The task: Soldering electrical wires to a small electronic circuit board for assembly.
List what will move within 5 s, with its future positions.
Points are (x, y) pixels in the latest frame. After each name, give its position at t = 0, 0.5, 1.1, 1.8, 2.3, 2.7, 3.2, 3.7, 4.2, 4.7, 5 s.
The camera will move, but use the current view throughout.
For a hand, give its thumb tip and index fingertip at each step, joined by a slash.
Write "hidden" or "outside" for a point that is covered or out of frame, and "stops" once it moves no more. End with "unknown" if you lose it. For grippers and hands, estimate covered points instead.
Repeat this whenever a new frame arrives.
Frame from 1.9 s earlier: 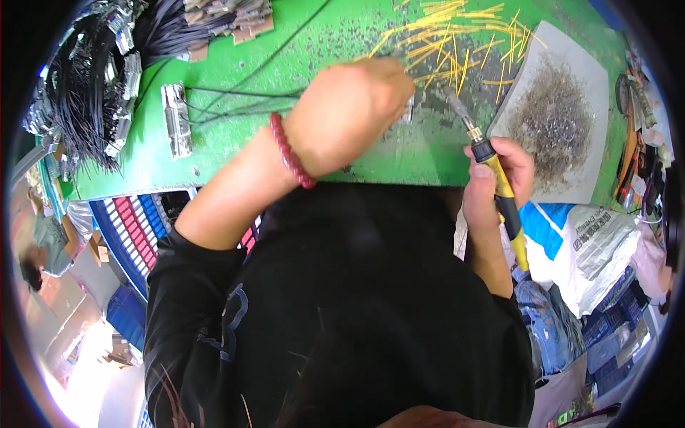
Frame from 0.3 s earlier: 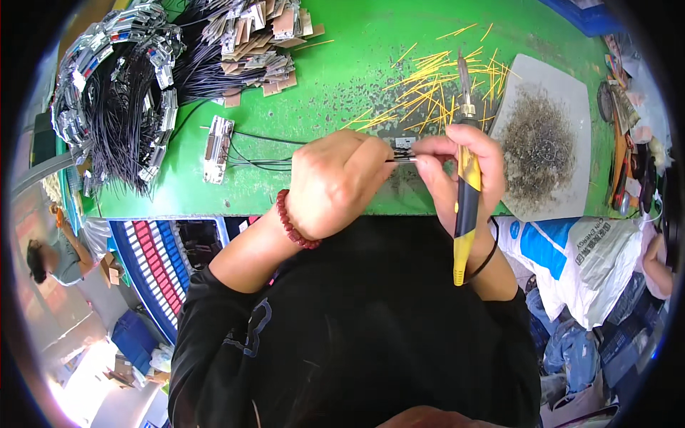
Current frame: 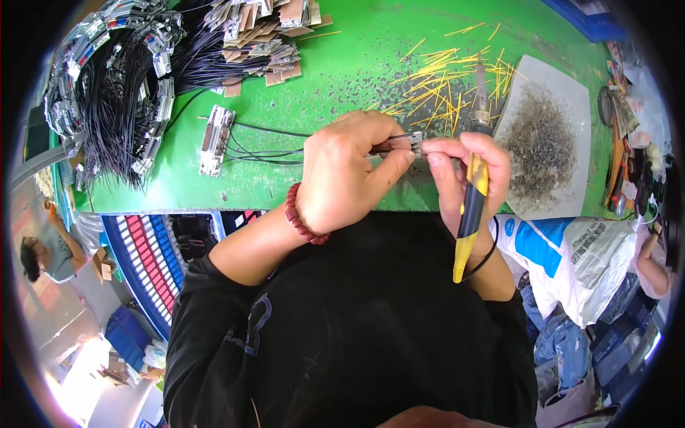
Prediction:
yellow and black soldering iron: (476, 180) (474, 182) (472, 183) (434, 160) (487, 195) (534, 246) (551, 240) (552, 240) (527, 236) (484, 222) (480, 221)
silver module with black wires: (268, 151) (265, 153) (264, 154) (262, 151) (267, 149) (278, 149) (282, 149) (287, 149) (279, 150) (272, 150) (270, 150)
right hand: (429, 158)/(457, 136) (432, 160)/(456, 135) (431, 161)/(447, 140) (415, 157)/(402, 136) (461, 163)/(470, 140) (526, 226)/(525, 199) (541, 216)/(550, 211) (545, 217)/(553, 212) (523, 229)/(526, 213) (462, 208)/(472, 193) (457, 210)/(468, 194)

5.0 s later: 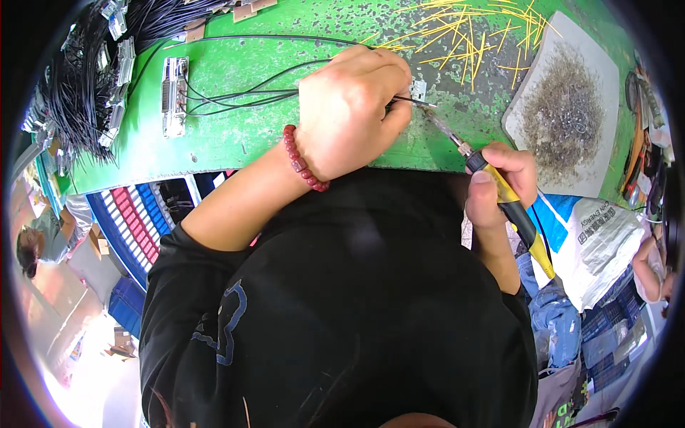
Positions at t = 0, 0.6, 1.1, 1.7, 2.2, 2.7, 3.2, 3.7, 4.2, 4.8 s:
yellow and black soldering iron: (501, 190) (508, 190) (508, 189) (506, 187) (514, 185) (496, 117) (475, 124) (472, 121) (479, 125) (524, 181)
left hand: (398, 96)/(398, 93) (396, 95)/(396, 93) (394, 91)/(392, 82) (399, 88)/(394, 79) (400, 88)/(394, 79) (399, 87)/(395, 80) (405, 92)/(399, 81) (404, 88)/(399, 80) (405, 96)/(398, 83) (392, 90)/(382, 88)
right hand: (474, 174)/(487, 155) (484, 177)/(497, 157) (485, 171)/(498, 153) (477, 168)/(492, 152) (493, 169)/(503, 151) (440, 75)/(457, 36) (428, 92)/(443, 59) (434, 89)/(439, 61) (435, 94)/(451, 62) (521, 173)/(505, 110)

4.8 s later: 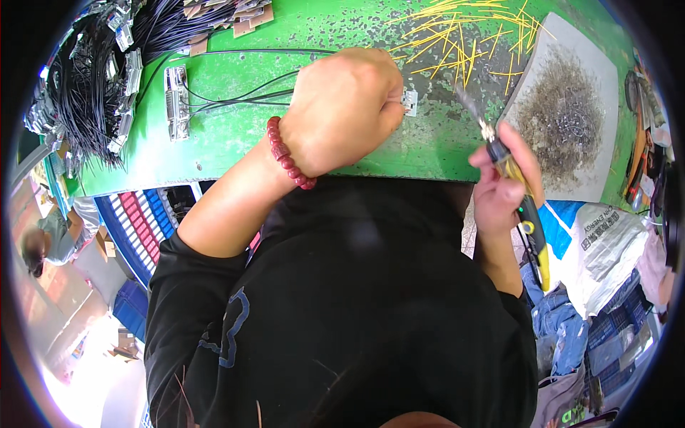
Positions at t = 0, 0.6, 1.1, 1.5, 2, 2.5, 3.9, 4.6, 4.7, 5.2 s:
yellow and black soldering iron: (518, 187) (500, 190) (509, 189) (508, 190) (507, 187) (505, 185) (505, 186) (485, 162) stops
silver module with black wires: (238, 98) (238, 99) (237, 99) (237, 99) (231, 100) (229, 100) (228, 99) (202, 101) stops
left hand: (388, 101)/(377, 99) (388, 98)/(380, 98) (388, 99)/(381, 96) (389, 99)/(380, 96) (392, 93)/(378, 90) (395, 93)/(382, 87) (396, 99)/(382, 92) (323, 32)/(319, 26) (276, 2)/outside unknown
right hand: (513, 180)/(499, 116) (469, 176)/(484, 154) (483, 177)/(496, 155) (484, 178)/(496, 155) (479, 167)/(495, 148) (475, 170)/(490, 149) (476, 166)/(491, 150) (450, 111)/(457, 91) (457, 112)/(465, 90) (462, 111)/(467, 93)

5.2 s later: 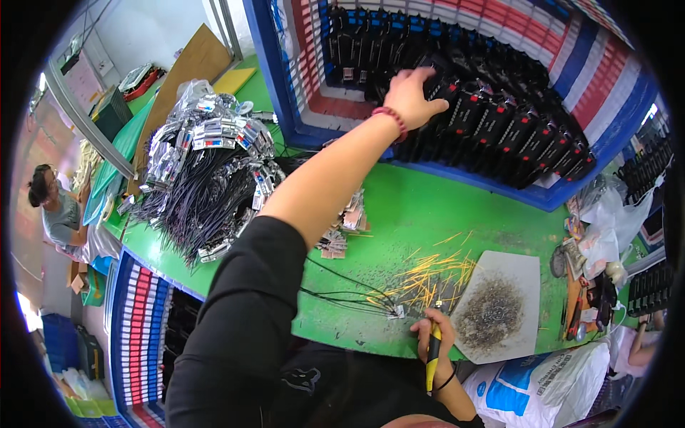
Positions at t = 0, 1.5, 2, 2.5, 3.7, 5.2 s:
yellow and black soldering iron: (435, 345) (459, 278) (447, 242) (458, 254) (424, 337) (441, 349)
black plastic housing with wires: (433, 98) (426, 277) (398, 256) (387, 263) (371, 281) (375, 282)
left hand: (438, 104)/(426, 82) (395, 263)/(403, 251) (389, 317)/(399, 314) (397, 314)/(397, 310) (398, 322)/(400, 318) (404, 321)/(400, 321)
right hand: (423, 321)/(427, 311) (457, 262)/(457, 262) (435, 230)/(433, 224) (447, 247)/(444, 236) (409, 328)/(418, 313) (420, 332)/(434, 320)

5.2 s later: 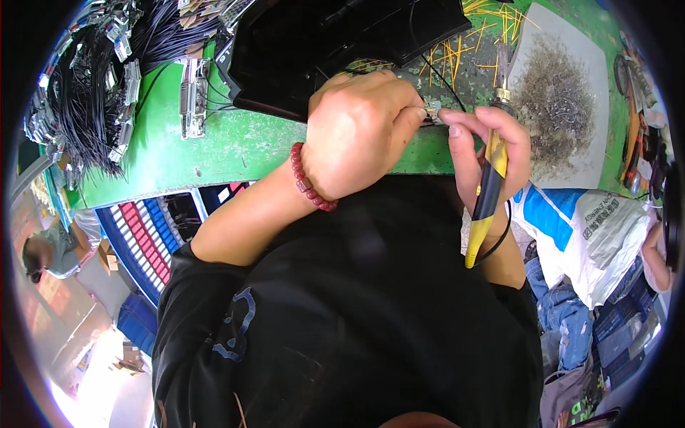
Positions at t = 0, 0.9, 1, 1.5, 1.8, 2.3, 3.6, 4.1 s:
right hand: (449, 127)/(474, 106) (453, 122)/(471, 100) (448, 123)/(465, 99) (470, 125)/(491, 106) (446, 123)/(465, 98) (442, 124)/(471, 94) (440, 128)/(463, 101) (442, 123)/(461, 98)

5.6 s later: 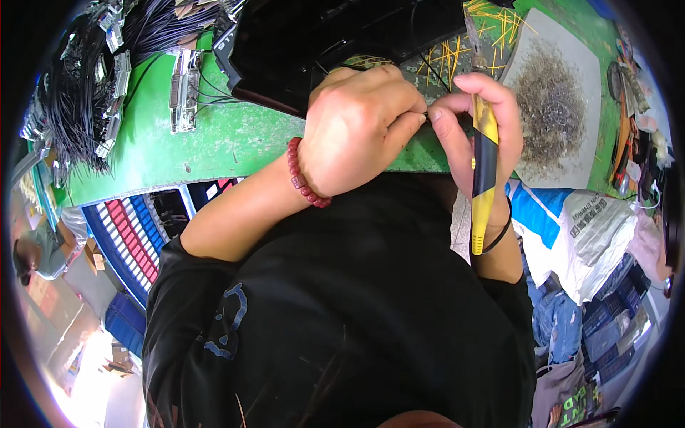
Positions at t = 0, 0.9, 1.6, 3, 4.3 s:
yellow and black soldering iron: (484, 144) (459, 142) (567, 194) (564, 193) (499, 186)
left hand: (413, 114)/(412, 109) (412, 109)/(412, 105) (407, 95)/(408, 98) (405, 97)/(407, 100) (413, 100)/(409, 101)
right hand: (430, 109)/(454, 78) (435, 122)/(432, 94) (583, 209)/(564, 148) (557, 170)/(565, 164) (473, 171)/(488, 157)

